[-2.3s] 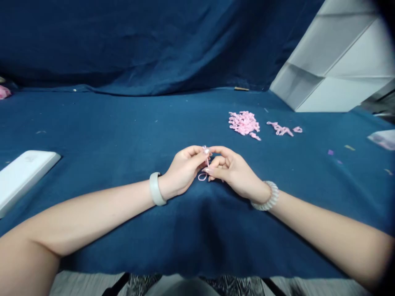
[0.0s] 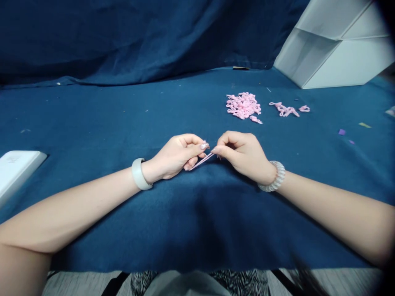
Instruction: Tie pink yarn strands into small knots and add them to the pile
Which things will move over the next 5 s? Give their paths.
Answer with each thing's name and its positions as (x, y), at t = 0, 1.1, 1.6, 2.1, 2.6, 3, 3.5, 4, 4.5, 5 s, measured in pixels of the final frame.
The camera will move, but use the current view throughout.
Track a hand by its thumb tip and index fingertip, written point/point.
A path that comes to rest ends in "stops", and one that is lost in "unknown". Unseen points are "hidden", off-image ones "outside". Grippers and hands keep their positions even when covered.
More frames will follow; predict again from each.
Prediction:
pink yarn strand: (201, 161) (199, 162) (211, 150) (203, 162) (201, 159) (200, 155) (201, 156) (198, 155) (203, 158) (203, 158)
left hand: (211, 145)/(204, 151) (199, 134)/(199, 138) (165, 129)/(163, 135) (156, 151)/(148, 155) (155, 146)/(152, 147) (151, 145)/(149, 147) (157, 150)/(161, 149) (154, 156)/(148, 161) outside unknown
right hand: (210, 147)/(219, 155) (221, 123)/(223, 130) (254, 124)/(268, 127) (249, 139)/(261, 138) (248, 134)/(254, 136) (252, 133)/(256, 135) (243, 129)/(247, 134) (251, 145)/(253, 151) outside unknown

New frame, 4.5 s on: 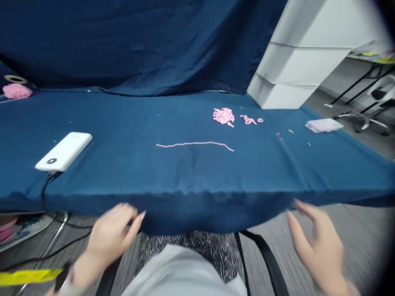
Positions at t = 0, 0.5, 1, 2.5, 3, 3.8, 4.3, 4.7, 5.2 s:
pink yarn strand: (196, 143) (196, 143) (196, 143) (194, 144) (186, 142) (193, 144) (189, 154) (194, 159) (197, 179)

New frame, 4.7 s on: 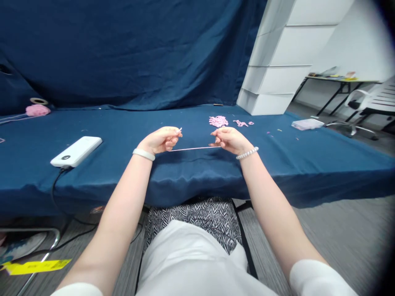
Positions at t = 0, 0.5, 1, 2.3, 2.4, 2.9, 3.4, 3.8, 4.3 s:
pink yarn strand: (194, 148) (198, 167) (195, 149) (197, 161) (198, 161) (198, 164) (198, 169) (196, 169) (195, 170)
left hand: (180, 134)/(178, 137) (176, 154)/(175, 159) (189, 125)/(189, 126) (179, 128)/(180, 130) (182, 129)/(183, 134) (178, 129)/(179, 133) (185, 136)/(186, 136) (194, 133)/(194, 134) (194, 134)/(193, 136)
right hand: (215, 135)/(213, 136) (226, 151)/(224, 140) (206, 117)/(212, 121) (212, 133)/(210, 131) (211, 133)/(210, 130) (215, 128)/(217, 133) (211, 130)/(212, 135) (195, 127)/(196, 132) (193, 128)/(195, 134)

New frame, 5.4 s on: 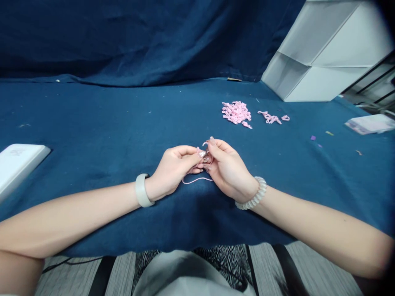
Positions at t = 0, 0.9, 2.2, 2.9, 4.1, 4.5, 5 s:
pink yarn strand: (197, 179) (194, 179) (191, 181) (196, 178) (198, 160) (201, 160) (201, 160)
left hand: (205, 153)/(205, 155) (206, 155)/(204, 154) (206, 162)/(210, 164) (193, 141)/(190, 145) (182, 130)/(180, 136) (187, 135)/(183, 140) (190, 139)/(188, 144)
right hand: (208, 140)/(210, 145) (203, 148)/(205, 153) (195, 163)/(186, 156) (200, 166)/(195, 153) (209, 158)/(213, 170) (214, 162)/(224, 163) (216, 152)/(217, 145)

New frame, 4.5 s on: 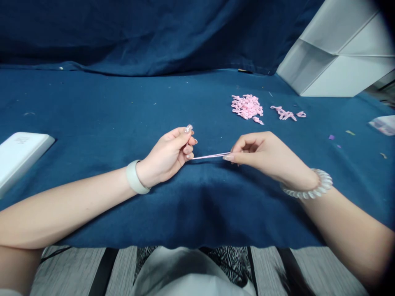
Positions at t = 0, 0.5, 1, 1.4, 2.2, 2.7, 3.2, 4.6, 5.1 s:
pink yarn strand: (209, 156) (209, 157) (208, 162) (204, 180) (204, 181) (204, 181) (204, 181) (200, 162) (204, 163)
left hand: (194, 129)/(190, 135) (198, 134)/(195, 139) (206, 140)/(203, 147) (212, 149)/(205, 157) (215, 154)/(211, 161) (216, 156)/(211, 162) (215, 153)/(209, 159) (189, 123)/(188, 129) (196, 124)/(191, 133)
right hand: (223, 159)/(233, 161) (226, 149)/(226, 141) (227, 151)/(230, 157) (217, 160)/(217, 159) (216, 149)/(216, 159) (216, 146)/(217, 157) (220, 142)/(215, 147) (213, 170)/(215, 182) (219, 182)/(208, 180)

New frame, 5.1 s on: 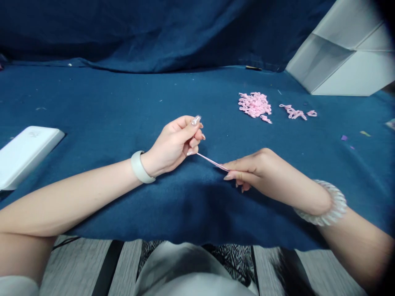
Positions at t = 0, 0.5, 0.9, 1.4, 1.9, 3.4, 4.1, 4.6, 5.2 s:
pink yarn strand: (210, 160) (213, 155) (212, 165) (210, 175) (213, 178) (212, 175) (223, 170) (232, 155) (222, 178)
left hand: (203, 121)/(198, 130) (212, 130)/(203, 139) (213, 135)/(204, 145) (221, 145)/(212, 152) (231, 159)/(214, 169) (228, 162)/(217, 178) (228, 176)/(221, 182) (220, 169)/(227, 170) (221, 194)/(222, 193)
right hand: (225, 179)/(213, 177) (235, 165)/(230, 164) (237, 172)/(238, 177) (235, 173)/(233, 177) (229, 169)/(233, 174) (225, 168)/(225, 174) (236, 159)/(234, 169) (245, 144)/(243, 152) (221, 156)/(220, 164)

